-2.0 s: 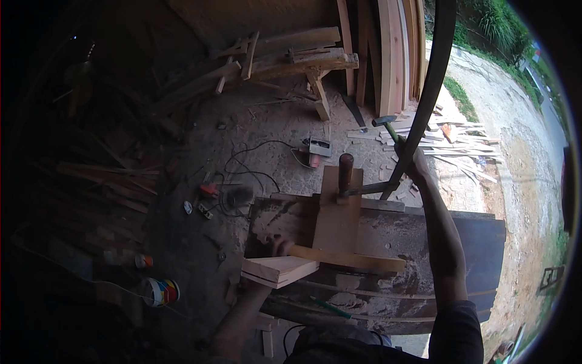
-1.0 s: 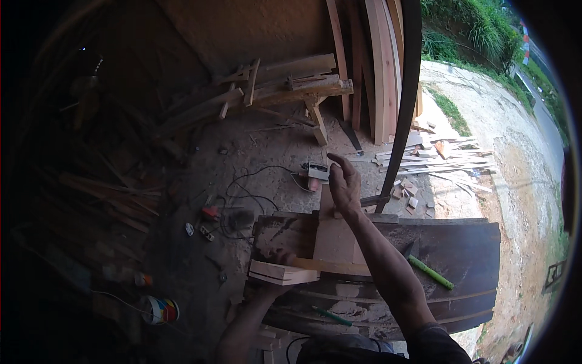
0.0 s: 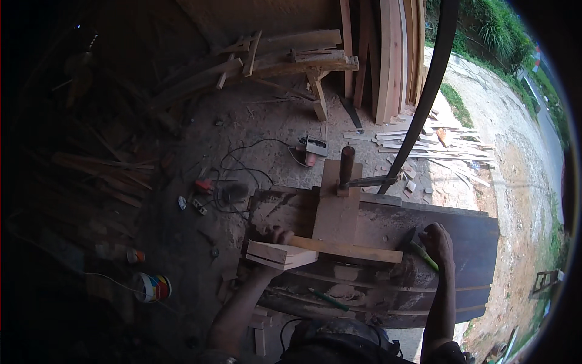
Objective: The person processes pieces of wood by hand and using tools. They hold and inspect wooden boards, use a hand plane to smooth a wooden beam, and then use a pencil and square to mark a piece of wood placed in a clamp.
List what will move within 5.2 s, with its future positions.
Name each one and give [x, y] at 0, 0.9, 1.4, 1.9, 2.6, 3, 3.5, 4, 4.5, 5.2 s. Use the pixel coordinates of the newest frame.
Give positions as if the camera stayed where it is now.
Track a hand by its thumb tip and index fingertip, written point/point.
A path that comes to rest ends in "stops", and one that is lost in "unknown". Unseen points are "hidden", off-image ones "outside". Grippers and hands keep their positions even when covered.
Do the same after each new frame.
hammer with green handle: [423, 254] [369, 142] [367, 147] [378, 139] [366, 153] [363, 152] [368, 148] [366, 152] [361, 153] [370, 138]
stack of short pale wooden boards: [281, 256] [273, 260] [275, 264] [276, 261] [275, 263] stops
right hand: [422, 233]/[427, 231] [379, 149]/[373, 142] [379, 156]/[374, 150] [385, 158]/[379, 148] [375, 164]/[373, 160] [377, 158]/[370, 153] [380, 159]/[375, 153] [378, 160]/[373, 154] [375, 162]/[370, 155] [382, 147]/[380, 143]

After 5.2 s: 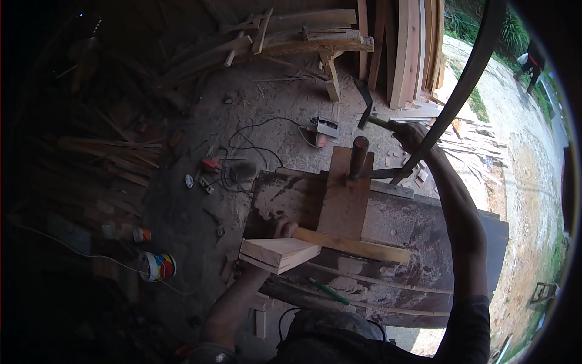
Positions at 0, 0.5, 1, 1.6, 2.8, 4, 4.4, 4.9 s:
hammer with green handle: [382, 124] [374, 140] [377, 142] [379, 137] [373, 138] [408, 145] [428, 281] [432, 275]
right hand: [395, 134]/[392, 129] [389, 148]/[386, 143] [390, 150]/[384, 141] [395, 145]/[387, 136] [387, 148]/[382, 140] [422, 163]/[426, 162] [436, 285]/[439, 278] [436, 282]/[436, 278]

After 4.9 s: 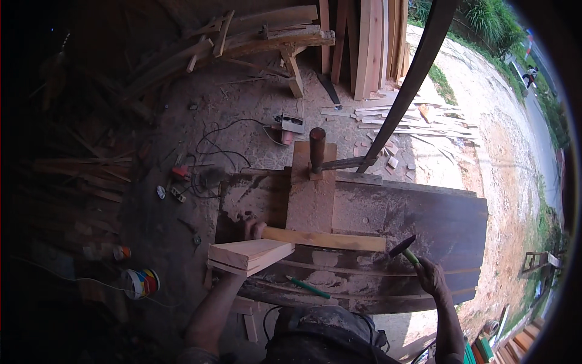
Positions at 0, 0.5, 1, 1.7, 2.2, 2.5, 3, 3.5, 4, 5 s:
hammer with green handle: [413, 259] [397, 231] [396, 228] [412, 242] [420, 251] stops
stack of short pale wooden boards: [249, 255] [248, 255] [247, 253] [249, 239] [248, 234] [319, 245] [405, 263] [403, 266] [407, 270] [402, 275]
left hand: [275, 245]/[263, 225] [275, 246]/[263, 225] [274, 246]/[261, 225] [271, 234]/[259, 211] [275, 242]/[269, 222] [281, 262]/[253, 229] [275, 256]/[249, 229] [274, 254]/[252, 230] [274, 254]/[253, 231] [263, 240]/[253, 222]
right hand: [417, 266]/[417, 262] [406, 239]/[400, 229] [406, 237]/[401, 225] [415, 252]/[421, 239] [277, 256]/[275, 229] [308, 274]/[307, 259] [379, 268]/[385, 254] [375, 263]/[382, 252] [374, 263]/[382, 252] [383, 283]/[392, 262]

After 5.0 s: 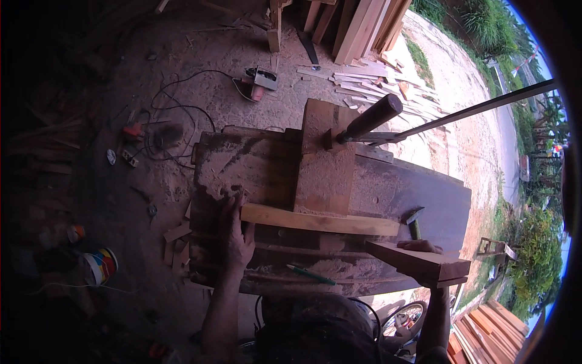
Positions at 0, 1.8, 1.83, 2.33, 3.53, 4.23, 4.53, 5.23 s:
stack of short pale wooden boards: [419, 262] [418, 261] [418, 262] [417, 264] [453, 151] [375, 97] [368, 100] [349, 92]
left hand: [252, 220]/[241, 198] [249, 220]/[241, 200] [250, 220]/[241, 199] [251, 220]/[243, 199] [267, 221]/[241, 196] [251, 219]/[239, 200] stops
right hand: [399, 270]/[410, 249] [392, 256]/[399, 236] [392, 255]/[398, 236] [390, 253]/[388, 239] [462, 154]/[456, 147] [381, 79]/[373, 65] [373, 81]/[363, 70] [359, 83]/[349, 73]

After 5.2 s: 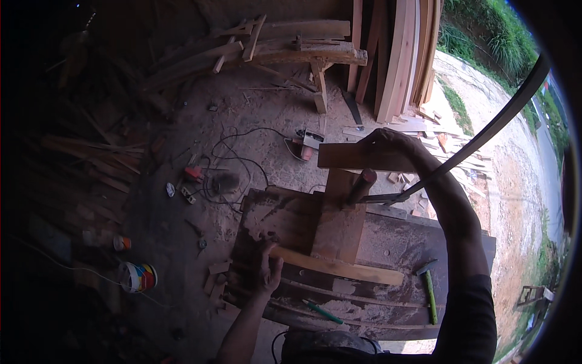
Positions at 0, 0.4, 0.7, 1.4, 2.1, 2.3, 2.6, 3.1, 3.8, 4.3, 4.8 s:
stack of short pale wooden boards: [367, 157] [377, 162] [383, 164] [424, 304] [419, 305] [422, 306] [422, 309] [406, 298] [255, 266] [251, 274] [248, 275]
left hand: [281, 258]/[274, 243] [280, 258]/[273, 243] [278, 258]/[272, 242] [282, 259]/[272, 239] [282, 259]/[274, 240] [282, 258]/[275, 241] [282, 260]/[275, 242] [281, 261]/[271, 241] [284, 272]/[280, 262] stops
right hand: [375, 149]/[368, 139] [385, 155]/[379, 144] [388, 155]/[383, 145] [404, 310]/[421, 292] [383, 297]/[394, 287] [385, 298]/[397, 287] [385, 298]/[396, 288] [369, 313]/[377, 298] [320, 288]/[320, 264] [373, 299]/[377, 282] [402, 290]/[411, 278]

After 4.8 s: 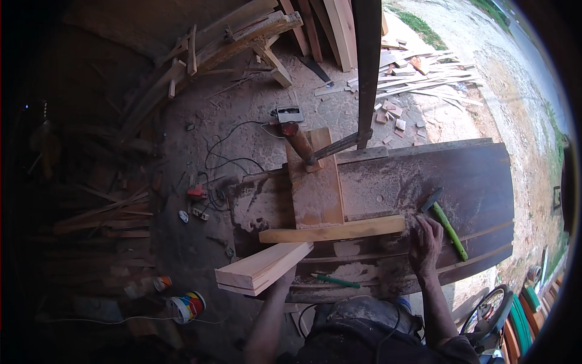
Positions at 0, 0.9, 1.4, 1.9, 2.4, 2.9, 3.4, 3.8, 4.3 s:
hammer with green handle: [447, 225] [429, 214] [401, 247] [350, 264] [345, 259] [369, 269] stops
stack of short pale wooden boards: [262, 267] [269, 264] [271, 265] [242, 267] [240, 260] [264, 264] [263, 267] stops
left hand: [293, 255]/[289, 247] [299, 254]/[295, 245] [308, 256]/[298, 245] [283, 253]/[257, 246] [282, 251]/[257, 243] [307, 253]/[294, 246] [309, 255]/[289, 247] [310, 254]/[295, 248] [314, 253]/[305, 246]
right hand: [414, 234]/[419, 219] [426, 209]/[427, 200] [390, 251]/[384, 234] [329, 278]/[313, 262] [322, 274]/[311, 258] [354, 284]/[338, 271] [355, 290]/[335, 275] [356, 285]/[338, 272] [356, 283]/[337, 270]

